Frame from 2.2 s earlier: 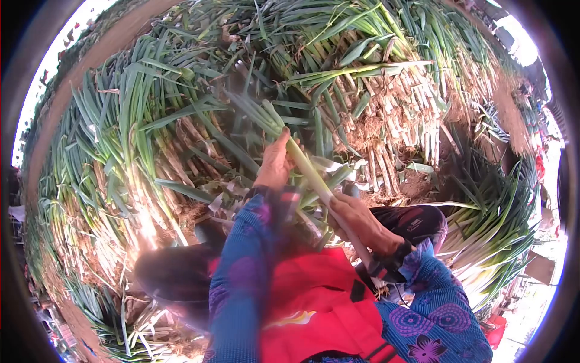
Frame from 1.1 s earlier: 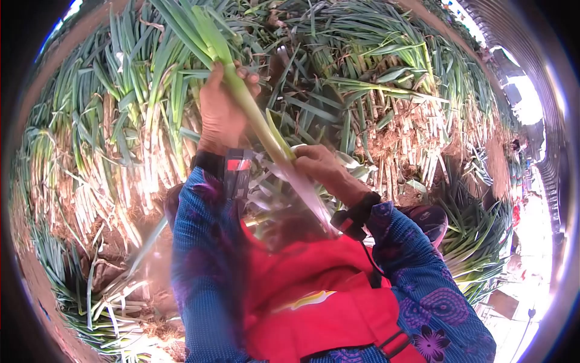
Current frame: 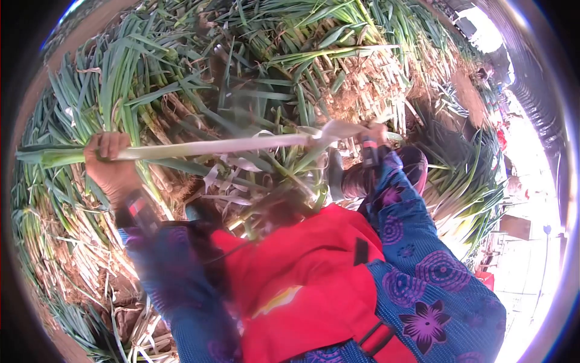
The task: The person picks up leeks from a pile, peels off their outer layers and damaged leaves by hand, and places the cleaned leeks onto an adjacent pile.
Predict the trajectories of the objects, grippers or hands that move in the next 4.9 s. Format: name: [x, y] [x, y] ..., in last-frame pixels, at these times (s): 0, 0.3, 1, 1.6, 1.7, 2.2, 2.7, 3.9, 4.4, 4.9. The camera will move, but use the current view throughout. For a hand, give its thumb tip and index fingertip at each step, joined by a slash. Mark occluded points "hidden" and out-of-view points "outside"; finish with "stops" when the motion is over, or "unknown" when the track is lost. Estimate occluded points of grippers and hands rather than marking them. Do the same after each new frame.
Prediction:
leek: [168, 151] [164, 136] [211, 121] [390, 136] [428, 136] [516, 189] [491, 211] hidden hidden hidden
left hand: [92, 134]/[94, 142] [108, 123]/[115, 124] [139, 109]/[156, 97] [251, 4]/[267, 14] outside [411, 15]/[398, 13] unknown
right hand: [356, 120]/[355, 118] [351, 102]/[351, 96] [323, 151]/[314, 146] [430, 206]/[419, 200] [446, 212]/[436, 207] [496, 217]/[493, 213] unknown

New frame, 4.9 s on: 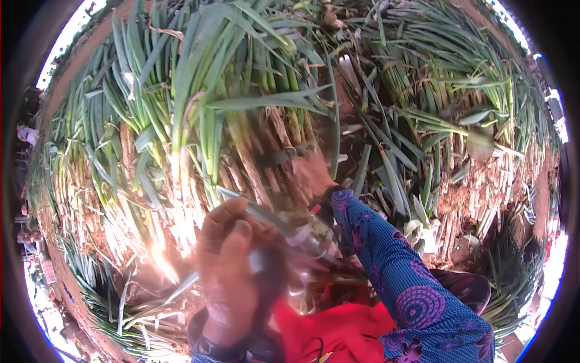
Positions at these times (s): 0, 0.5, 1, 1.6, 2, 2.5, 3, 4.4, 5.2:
leek: [279, 123] [282, 105] [367, 262] [454, 317] [472, 298] [425, 281] [414, 281] [362, 251] [461, 269]
left hand: [239, 225]/[243, 203] [244, 228]/[249, 207] [323, 242]/[325, 230] [464, 293]/[460, 275] [505, 294]/[499, 246] [448, 280]/[436, 238] [428, 272]/[423, 244] [308, 249]/[317, 201] [450, 288]/[450, 275]
right hand: [297, 158]/[297, 159] [321, 148]/[311, 155] [418, 332]/[398, 316] outside [455, 332]/[448, 312] [428, 286]/[418, 276] [415, 289]/[407, 279] [497, 259]/[503, 253] [483, 259]/[471, 244]

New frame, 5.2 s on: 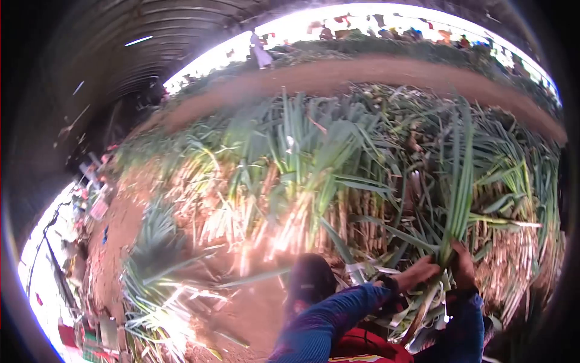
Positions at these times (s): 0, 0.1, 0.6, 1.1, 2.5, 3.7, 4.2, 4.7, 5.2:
leek: [444, 256] [445, 262] [463, 253] [476, 272] [502, 283] [495, 273] [492, 280] [493, 288] [493, 291]
left hand: [437, 269]/[440, 269] [438, 272]/[442, 270] [454, 262]/[449, 258] [467, 273]/[469, 278] [380, 261]/[378, 256] [478, 284]/[482, 275] [459, 275]/[458, 270] [340, 246]/[334, 243] [424, 300]/[426, 297]
right hand: [453, 242]/[447, 239] [458, 244]/[451, 240] [477, 244]/[473, 237] [500, 246]/[490, 240] [541, 264]/[535, 265] [523, 256]/[518, 250] [525, 265]/[520, 261] [538, 281]/[535, 275] [522, 290]/[526, 281]

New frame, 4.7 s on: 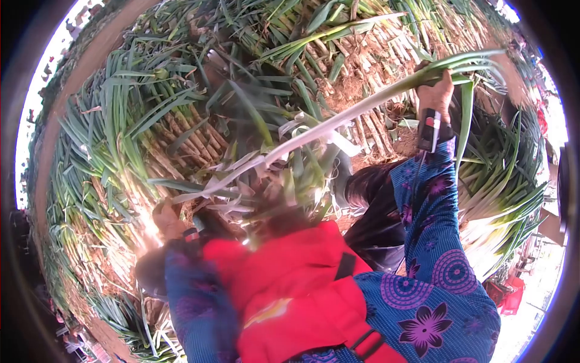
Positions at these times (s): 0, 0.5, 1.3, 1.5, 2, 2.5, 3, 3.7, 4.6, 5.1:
leek: [376, 100] [376, 104] [363, 83] [368, 79] [368, 75] [355, 85] [347, 101] [328, 97] [331, 83] [337, 82]
left hand: [167, 196]/[164, 197] [268, 189]/[272, 179] [297, 145]/[297, 127] [300, 128]/[300, 109] [308, 138]/[304, 125] [298, 144]/[292, 137] [308, 163]/[307, 161] [326, 124]/[322, 118] [253, 124]/[263, 124] [161, 189]/[166, 191]
right hand: [448, 68]/[435, 61] [425, 83]/[424, 72] [412, 67]/[405, 61] [416, 62]/[406, 56] [421, 44]/[395, 41] [404, 44]/[388, 50] [388, 59]/[380, 68] [364, 57]/[353, 63] [402, 55]/[388, 57] [414, 65]/[396, 64]

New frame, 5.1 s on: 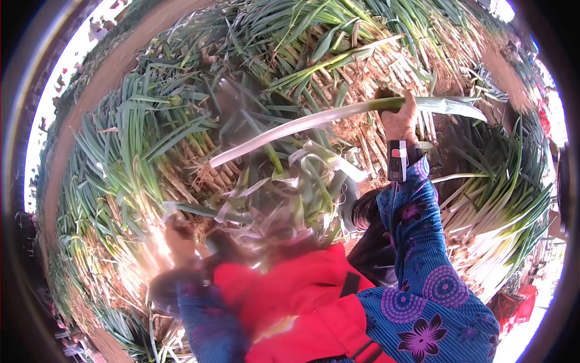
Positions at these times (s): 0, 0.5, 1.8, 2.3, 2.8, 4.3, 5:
leek: [340, 113] [313, 123] [323, 114] [331, 121] [524, 158] hidden hidden
left hand: [178, 212]/[183, 213] [303, 141]/[299, 129] [236, 218]/[224, 186] [272, 229]/[263, 221] [259, 223]/[262, 219] [129, 195]/[131, 190] [110, 206]/[112, 202]
right hand: [410, 90]/[393, 90] [382, 89]/[368, 93] [373, 79]/[349, 73] [368, 81]/[347, 75] [540, 141]/[535, 138] [225, 164]/[226, 167] [172, 196]/[173, 186]

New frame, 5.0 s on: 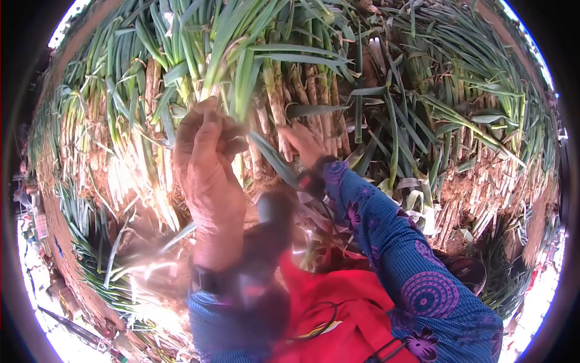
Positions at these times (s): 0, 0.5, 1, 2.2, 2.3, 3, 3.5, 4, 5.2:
leek: [275, 91] [300, 102] [449, 302] [517, 290] [516, 290] [512, 305] [486, 293] [432, 277] [513, 313]
left hand: [206, 116]/[211, 103] [224, 119]/[227, 109] [398, 184]/[394, 188] [440, 220]/[448, 196] [443, 220]/[441, 202] [439, 216]/[436, 192] [407, 200]/[415, 169] [374, 178]/[368, 141] [464, 240]/[471, 228]
right hand: [282, 136]/[285, 119] [327, 131]/[323, 137] [427, 288]/[420, 269] [444, 242]/[439, 220] [446, 250]/[440, 226] [453, 278]/[446, 252] [451, 232]/[452, 219] [448, 242]/[454, 235] [500, 246]/[497, 225]

